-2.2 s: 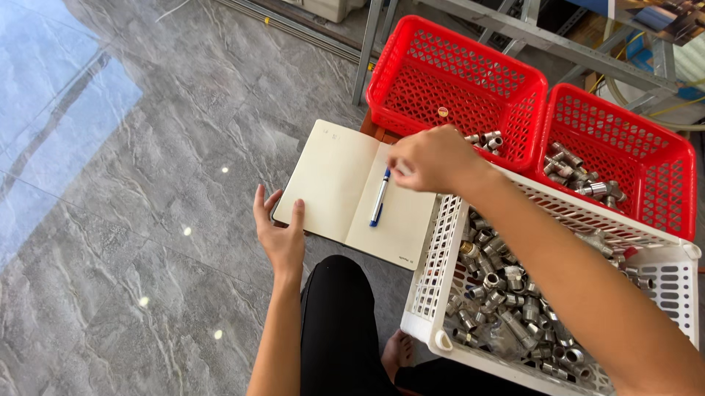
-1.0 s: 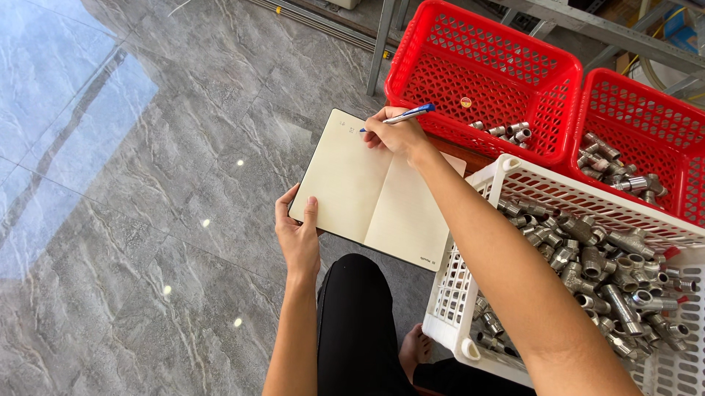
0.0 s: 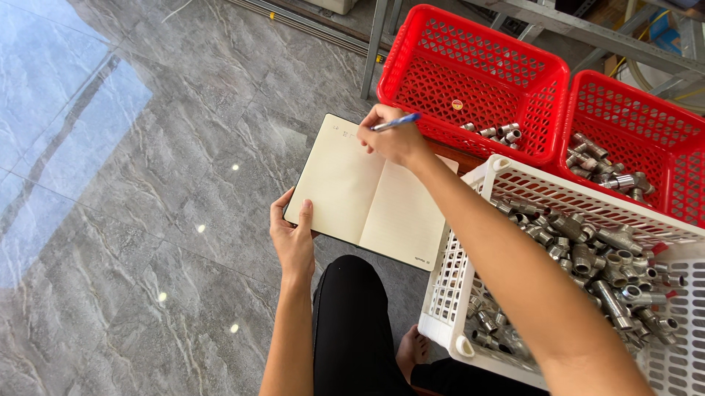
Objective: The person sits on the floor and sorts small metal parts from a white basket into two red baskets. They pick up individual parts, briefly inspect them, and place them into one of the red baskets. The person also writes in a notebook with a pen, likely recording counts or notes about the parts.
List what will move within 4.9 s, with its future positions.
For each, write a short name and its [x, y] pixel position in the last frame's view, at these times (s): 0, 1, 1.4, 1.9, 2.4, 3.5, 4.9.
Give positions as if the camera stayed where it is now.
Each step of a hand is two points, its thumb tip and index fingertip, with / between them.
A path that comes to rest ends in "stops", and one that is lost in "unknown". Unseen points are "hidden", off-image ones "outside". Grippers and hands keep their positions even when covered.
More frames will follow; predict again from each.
blue and white pen: [391, 123] [401, 193] [401, 193] [401, 193] [401, 193] [373, 181] [389, 125]
small silver pipe fitting: hidden hidden [513, 276] [540, 156] [485, 118] hidden hidden
right hand: [360, 133]/[361, 131] [506, 253]/[514, 259] [510, 274]/[530, 288] [539, 178]/[539, 156] [481, 123]/[486, 109] [394, 174]/[383, 164] [357, 130]/[360, 132]

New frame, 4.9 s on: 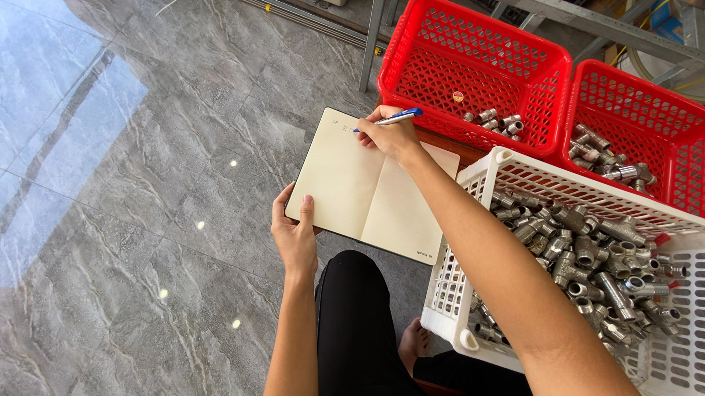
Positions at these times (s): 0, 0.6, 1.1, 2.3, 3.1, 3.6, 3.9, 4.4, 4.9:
blue and white pen: [391, 119] [400, 188] [403, 191] [403, 191] [403, 191] [375, 163] [388, 111] stops
left hand: [306, 196]/[292, 186] [308, 194]/[293, 184] [308, 196]/[291, 186] [307, 200]/[287, 192] [306, 201]/[288, 192] [306, 199]/[289, 191] [306, 202]/[278, 193] [305, 198]/[289, 191] [305, 198]/[290, 191]
right hand: [359, 125]/[362, 126] [413, 155]/[404, 155] [429, 197]/[432, 191] [492, 114]/[505, 107] [427, 129]/[424, 119] [393, 161]/[392, 151] [357, 123]/[354, 117] [356, 126]/[356, 125] [358, 126]/[360, 125]

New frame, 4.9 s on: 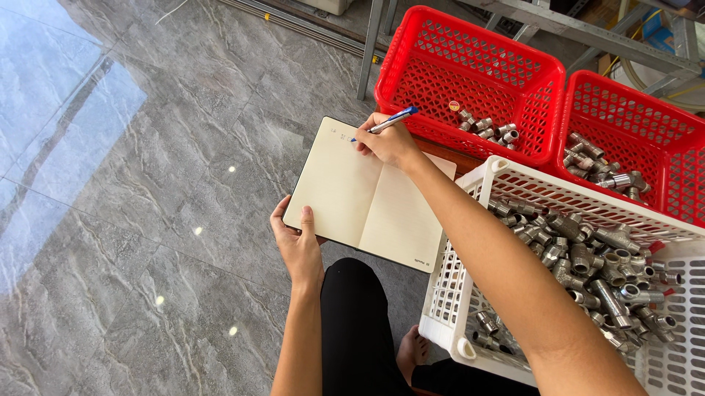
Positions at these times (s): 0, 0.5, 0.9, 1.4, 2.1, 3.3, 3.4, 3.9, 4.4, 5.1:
blue and white pen: [386, 123] [396, 203] [410, 205] [410, 205] [410, 205] [410, 205] [406, 209] [393, 120] stops
right hand: [356, 135]/[357, 135] [417, 175]/[410, 170] [457, 224]/[469, 222] [513, 308]/[520, 289] [548, 190]/[556, 172] [427, 182]/[418, 175] [425, 193]/[414, 183] [365, 133]/[369, 125] [354, 135]/[359, 133] [356, 133]/[362, 132]

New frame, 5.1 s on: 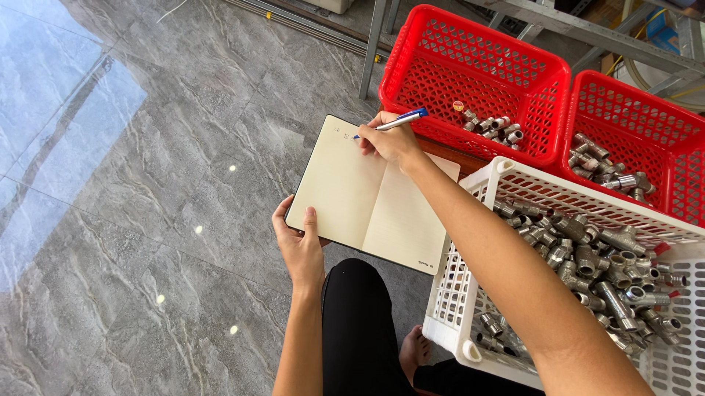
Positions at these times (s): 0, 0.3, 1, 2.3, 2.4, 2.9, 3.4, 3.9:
blue and white pen: [393, 123] [394, 122] [392, 205] [403, 199] [403, 199] [403, 199] [398, 179] [381, 120]
small silver pipe fitting: hidden hidden hidden [529, 121] [504, 107] hidden hidden hidden
left hand: [305, 210]/[289, 201] [305, 208]/[289, 200] [309, 208]/[288, 200] [489, 270]/[479, 224] [486, 269]/[483, 230] [440, 237]/[437, 214] [394, 217]/[382, 193] [318, 204]/[275, 197]
right hand: [359, 133]/[364, 132] [359, 135]/[365, 135] [407, 170]/[402, 172] [535, 132]/[536, 118] [501, 114]/[508, 102] [478, 111]/[488, 111] [413, 188]/[386, 183] [365, 126]/[361, 115]

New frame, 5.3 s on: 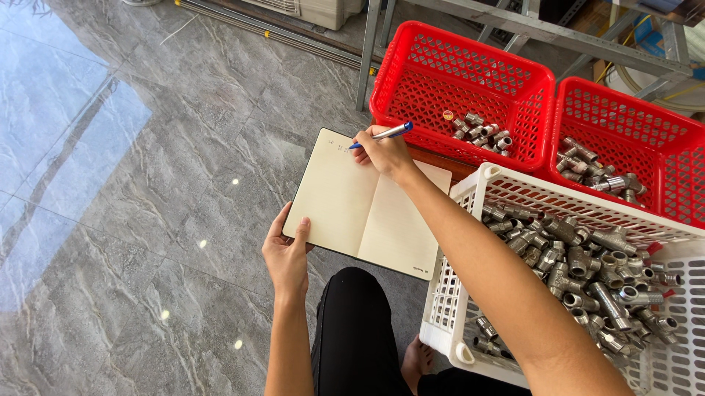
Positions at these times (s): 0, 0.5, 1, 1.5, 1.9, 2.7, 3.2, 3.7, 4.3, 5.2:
blue and white pen: [382, 135] [390, 206] [389, 209] [393, 204] [393, 204] [393, 204] [393, 204] [393, 204] [400, 194] [386, 131]
short silver pipe coupling: hidden hidden hidden hidden hidden [472, 256] [526, 115] [509, 124] [509, 103] [509, 103]
left hand: [306, 218]/[289, 204] [306, 220]/[284, 208] [308, 220]/[261, 213] [490, 273]/[472, 226] [488, 271]/[474, 230] [487, 271]/[474, 228] [483, 268]/[471, 226] [455, 251]/[441, 225] [395, 239]/[386, 214] [322, 218]/[291, 199]
right hand: [356, 138]/[353, 144] [408, 180]/[399, 179] [409, 194]/[407, 186] [488, 292]/[493, 284] [469, 258]/[465, 245] [473, 271]/[474, 254] [521, 114]/[532, 110] [518, 131]/[519, 107] [422, 205]/[398, 191] [357, 141]/[359, 145]

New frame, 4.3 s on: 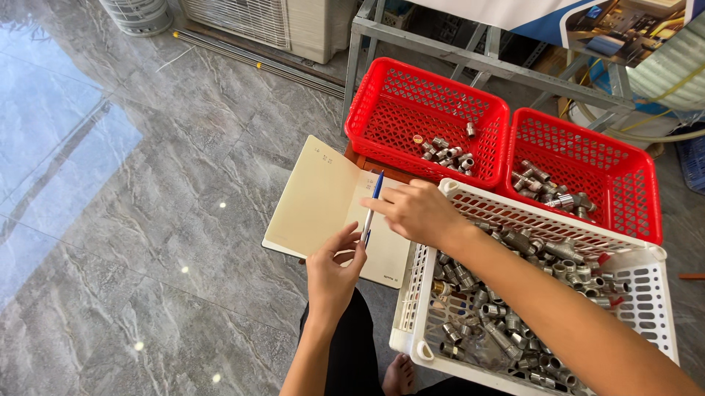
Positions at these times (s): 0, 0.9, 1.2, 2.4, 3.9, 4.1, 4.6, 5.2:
blue and white pen: [371, 209] [361, 153] [361, 155] [359, 178] [373, 217] stops
dull metal tee fitting: hidden hidden hidden hidden [442, 268] [476, 258] [605, 203] [585, 211]
left hand: [363, 247]/[354, 225] [298, 230]/[270, 213] [299, 229]/[269, 212] [300, 229]/[270, 211] [443, 274]/[434, 243] [441, 273]/[433, 242] [440, 274]/[431, 242] [377, 247]/[366, 228]
right hand: [388, 217]/[367, 204] [333, 161]/[335, 165] [333, 161]/[336, 166] [349, 170]/[354, 169] [438, 283]/[439, 266] [485, 270]/[480, 255] [599, 208]/[608, 198] [575, 218]/[588, 209]

